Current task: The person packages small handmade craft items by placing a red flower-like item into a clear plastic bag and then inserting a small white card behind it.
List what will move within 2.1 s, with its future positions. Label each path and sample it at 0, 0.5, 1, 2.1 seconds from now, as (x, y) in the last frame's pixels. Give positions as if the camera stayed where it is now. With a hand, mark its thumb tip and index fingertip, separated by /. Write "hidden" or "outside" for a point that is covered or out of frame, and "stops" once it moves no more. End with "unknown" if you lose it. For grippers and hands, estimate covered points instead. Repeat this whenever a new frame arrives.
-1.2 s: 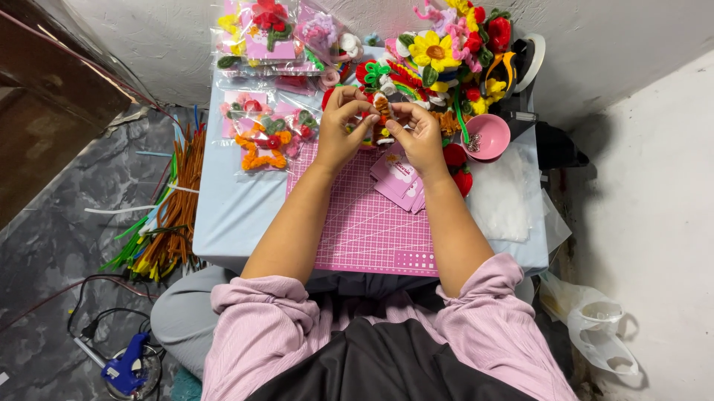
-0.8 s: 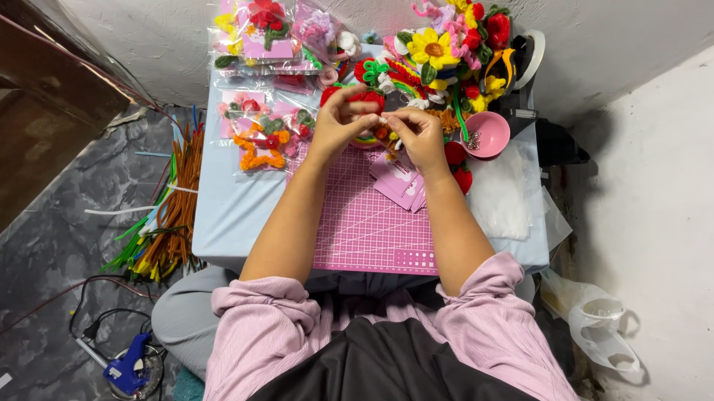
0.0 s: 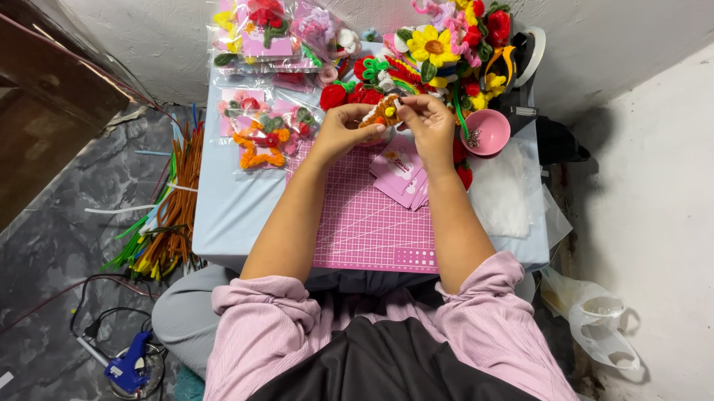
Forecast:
left hand: (389, 129)/(381, 108) (380, 114)/(371, 98) (381, 121)/(374, 103) (385, 126)/(378, 106)
right hand: (399, 105)/(405, 98) (407, 110)/(411, 92) (434, 93)/(425, 107) (402, 104)/(399, 106)

